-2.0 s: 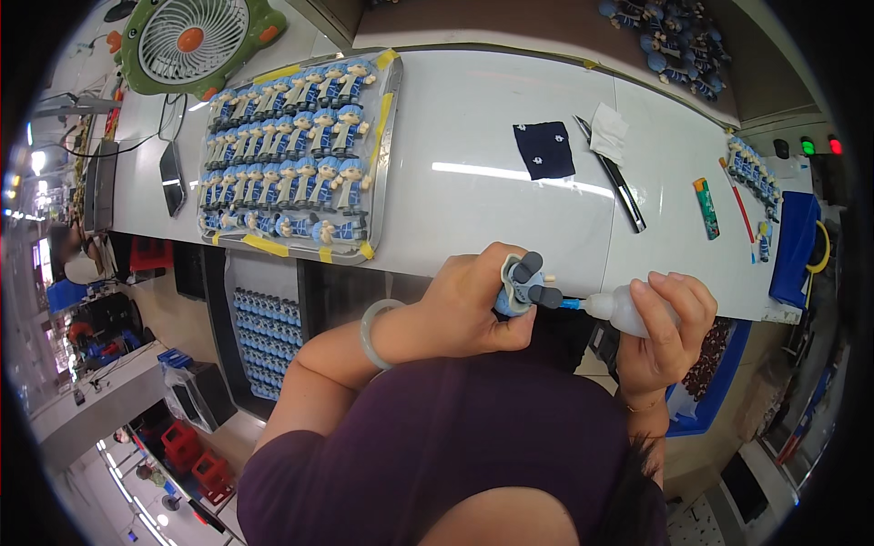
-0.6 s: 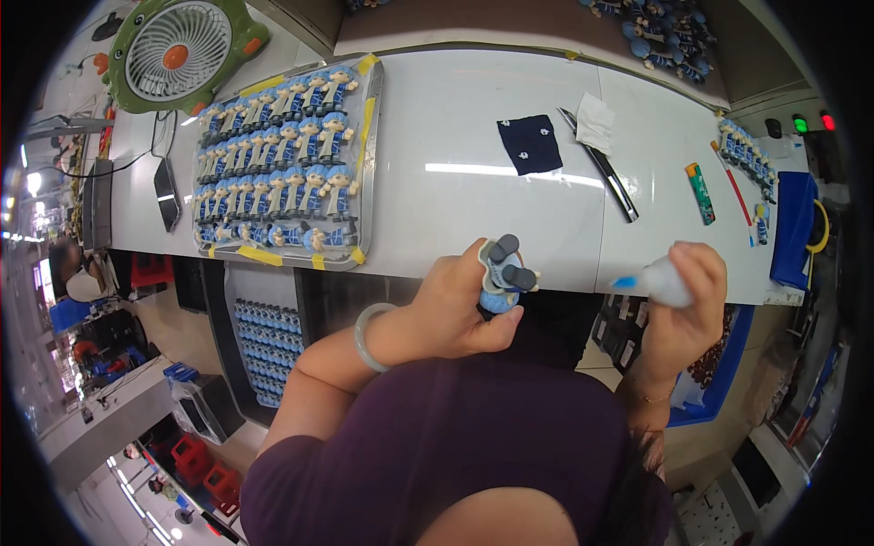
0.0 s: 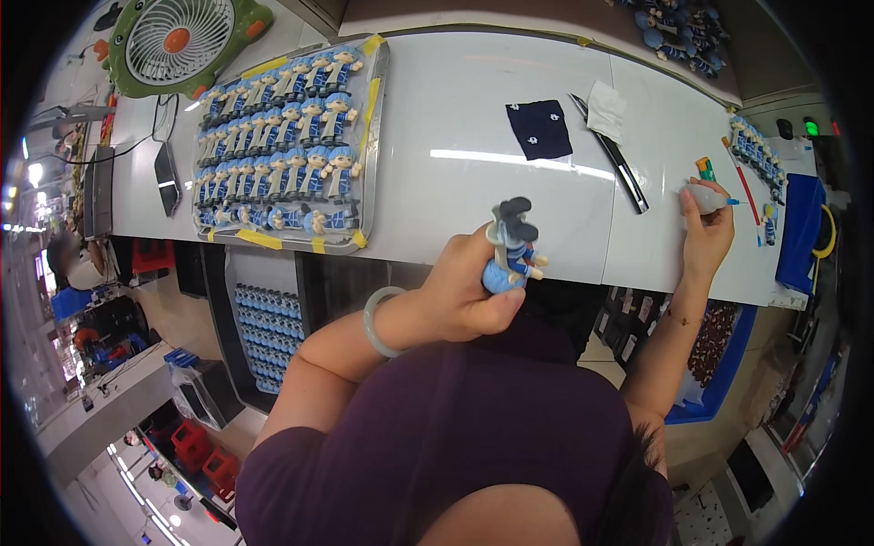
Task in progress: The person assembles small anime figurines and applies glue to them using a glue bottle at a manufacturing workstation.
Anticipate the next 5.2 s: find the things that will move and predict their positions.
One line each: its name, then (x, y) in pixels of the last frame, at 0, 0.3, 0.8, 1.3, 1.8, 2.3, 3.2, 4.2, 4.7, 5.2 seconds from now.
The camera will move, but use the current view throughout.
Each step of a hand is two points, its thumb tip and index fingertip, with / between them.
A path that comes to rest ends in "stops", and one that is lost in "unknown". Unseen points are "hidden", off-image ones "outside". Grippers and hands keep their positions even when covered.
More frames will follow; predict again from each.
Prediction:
blue-haired anime figurine: (511, 250) (539, 274) (541, 294) (564, 274) (560, 303) (560, 285) (546, 251) (548, 273) (552, 281) (556, 278)
glue bottle with blue nozzle: (707, 199) (702, 201) (702, 201) (702, 201) (702, 201) (702, 201) (662, 258) (639, 304) stops
left hand: (519, 301)/(528, 246) (510, 311)/(545, 300) (509, 262)/(528, 339) (524, 308)/(552, 251) (520, 322)/(549, 277) (538, 323)/(555, 287) (545, 301)/(552, 244) (538, 329)/(549, 279) (539, 331)/(552, 283) (543, 329)/(556, 280)
right hand: (685, 193)/(700, 181) (693, 262)/(725, 240) (568, 313)/(560, 261) (601, 297)/(596, 253) (563, 348)/(580, 283) (596, 312)/(619, 207) (651, 274)/(653, 232) (635, 300)/(640, 283) (640, 303)/(640, 289) (644, 299)/(645, 286)

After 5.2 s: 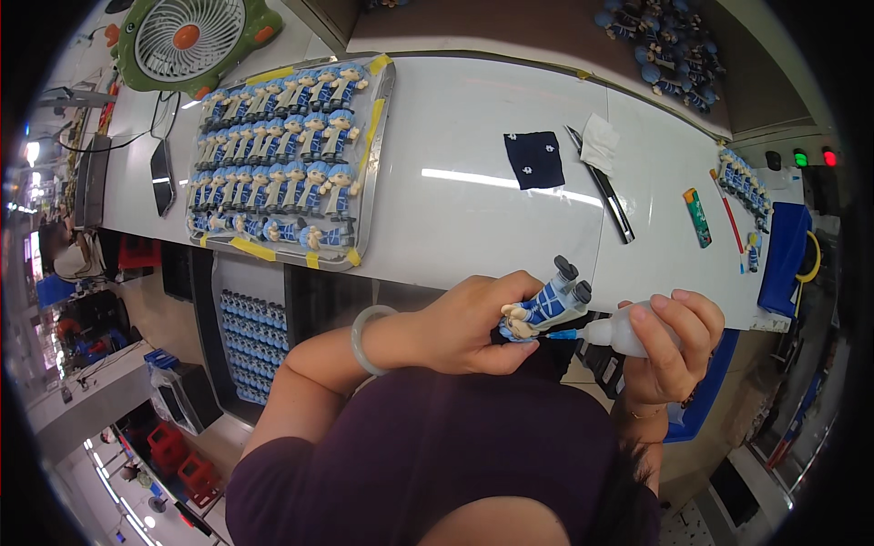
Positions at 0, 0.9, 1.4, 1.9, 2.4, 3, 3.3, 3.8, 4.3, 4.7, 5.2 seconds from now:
blue-haired anime figurine: (544, 304) (532, 292) (548, 306) (529, 297) (516, 306) (502, 319) (504, 316) (502, 322) (505, 323) (503, 308) (483, 322)
glue bottle with blue nozzle: (627, 332) (681, 221) (687, 225) (687, 225) (676, 222) (616, 321) (624, 338) (619, 343) (625, 350) (629, 327) (683, 229)
left hand: (529, 352)/(544, 307) (516, 343)/(543, 307) (526, 352)/(551, 315) (491, 317)/(540, 305) (490, 367)/(535, 305) (471, 382)/(519, 324) (462, 389)/(525, 304) (457, 390)/(527, 304) (461, 386)/(524, 301) (458, 379)/(522, 299) (443, 392)/(496, 333)
right hand: (626, 325)/(629, 314) (673, 225)/(696, 213) (576, 311)/(559, 255) (620, 290)/(652, 223) (664, 230)/(680, 210) (617, 318)/(622, 301) (624, 339)/(620, 333) (613, 346)/(613, 341) (605, 358)/(614, 353) (627, 321)/(636, 312) (668, 229)/(681, 219)

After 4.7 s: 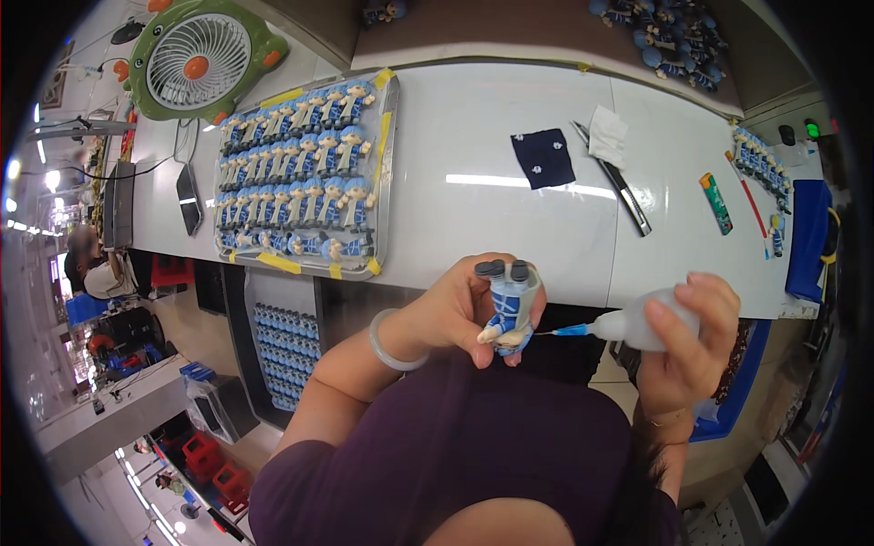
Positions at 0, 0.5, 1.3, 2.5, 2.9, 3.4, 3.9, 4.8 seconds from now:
blue-haired anime figurine: (509, 308) (492, 322) (522, 313) (520, 264) (207, 139) (256, 117) (229, 136) (229, 136)
glue bottle with blue nozzle: (642, 322) (702, 216) stops
left hand: (467, 379)/(530, 298) (452, 392)/(506, 333) (481, 365)/(531, 312) (489, 281)/(519, 246) (219, 133)/(211, 122) (264, 116)/(251, 102) (472, 21)/(478, 3) outside
right hand: (641, 316)/(646, 306) (687, 217)/(699, 206) (525, 368)/(546, 336) (525, 299)/(549, 282) (570, 264)/(578, 241) (565, 259)/(568, 244) (624, 276)/(635, 261) (622, 273)/(630, 259)

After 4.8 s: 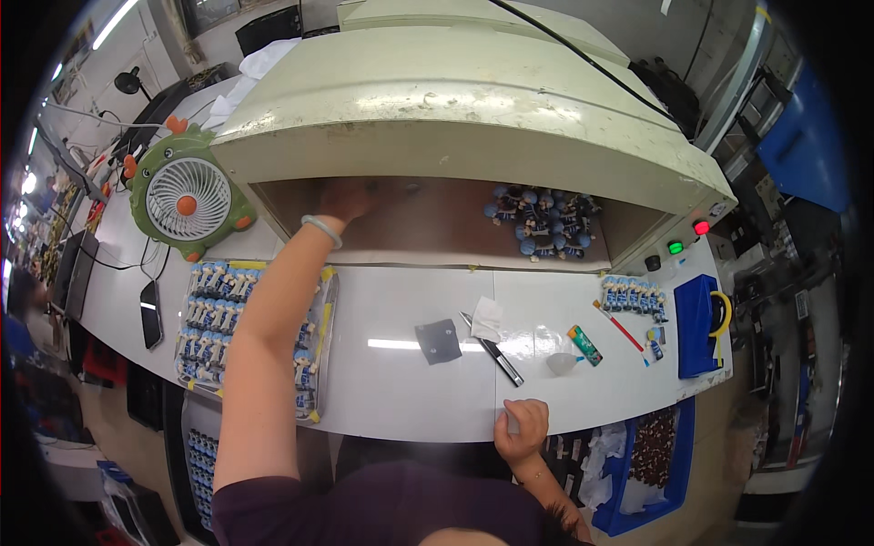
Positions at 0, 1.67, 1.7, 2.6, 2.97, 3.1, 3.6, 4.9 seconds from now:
blue-haired anime figurine: hidden hidden hidden (427, 430) (397, 457) (397, 456) (404, 456) (426, 416)
left hand: (384, 187)/(378, 168) (432, 178)/(434, 167) (433, 180)/(435, 168) (431, 440)/(437, 416) (405, 464)/(405, 436) (404, 459)/(406, 438) (411, 488)/(416, 439) (429, 440)/(426, 397)

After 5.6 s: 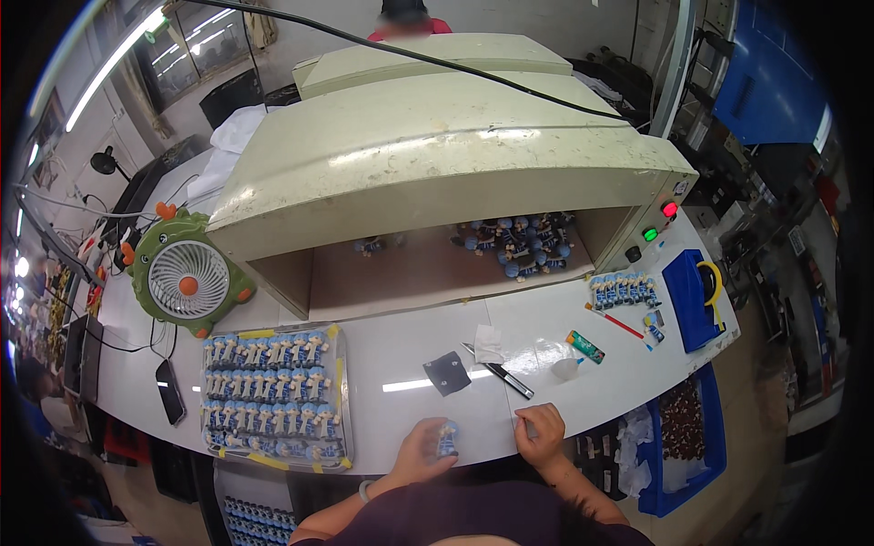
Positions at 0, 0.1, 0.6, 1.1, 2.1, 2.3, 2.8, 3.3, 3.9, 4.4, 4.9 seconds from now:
blue-haired anime figurine: (447, 440) (447, 440) (451, 441) (452, 443) (474, 456) (477, 452) (470, 445) (469, 447) (448, 422) (440, 424) (453, 440)
left hand: (455, 461)/(444, 424) (455, 461)/(445, 424) (459, 461)/(448, 424) (461, 464)/(450, 426) (484, 479)/(468, 434) (485, 473)/(472, 434) (447, 450)/(453, 432) (466, 463)/(478, 455) (451, 443)/(462, 444) (451, 447)/(456, 436) (457, 467)/(461, 440)
right hand: (523, 420)/(521, 417) (523, 420)/(521, 417) (522, 420)/(519, 417) (522, 420)/(519, 416) (481, 481)/(479, 456) (473, 474)/(464, 453) (478, 461)/(471, 444) (480, 450)/(464, 423) outside (596, 539)/outside (582, 389)/(605, 360)

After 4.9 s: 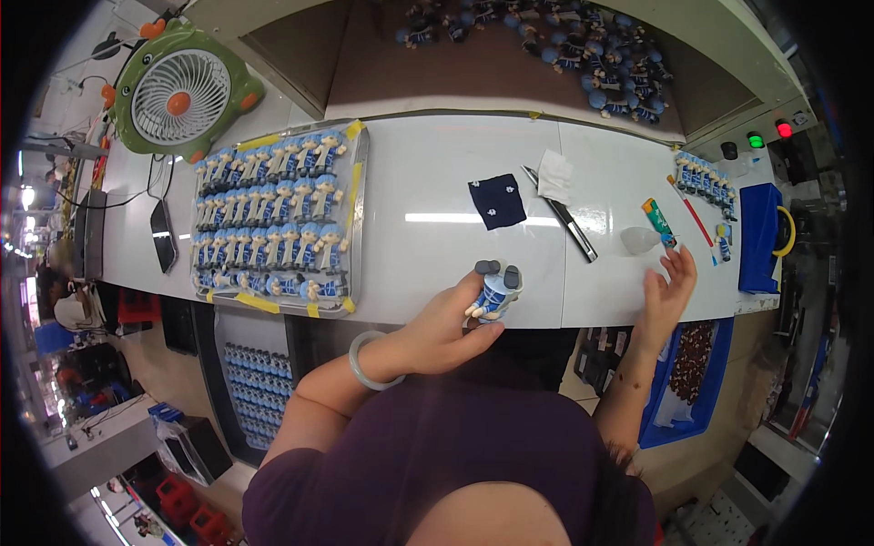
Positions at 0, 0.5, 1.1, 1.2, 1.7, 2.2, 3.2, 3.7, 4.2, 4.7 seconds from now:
glue bottle with blue nozzle: (639, 240) (622, 260) (571, 319) (574, 319) (581, 327) (582, 317) (576, 324) (579, 326) (582, 328) (603, 307)
blue-haired anime figurine: (493, 293) (486, 305) (494, 305) (499, 308) (512, 308) (493, 283) (506, 308) (509, 310) (510, 309) (508, 295)
left hand: (491, 333)/(504, 297) (481, 343)/(500, 313) (491, 341)/(500, 308) (496, 344)/(503, 305) (491, 339)/(507, 302) (476, 310)/(511, 287) (493, 346)/(502, 300) (491, 349)/(506, 301) (493, 351)/(507, 301) (497, 339)/(504, 296)
right hand: (649, 274)/(682, 251) (609, 267)/(613, 245) (570, 317)/(574, 298) (572, 317)/(576, 298) (576, 324)/(585, 301) (566, 323)/(580, 297) (582, 323)/(579, 309) (588, 330)/(581, 315) (595, 332)/(582, 319) (605, 303)/(604, 287)

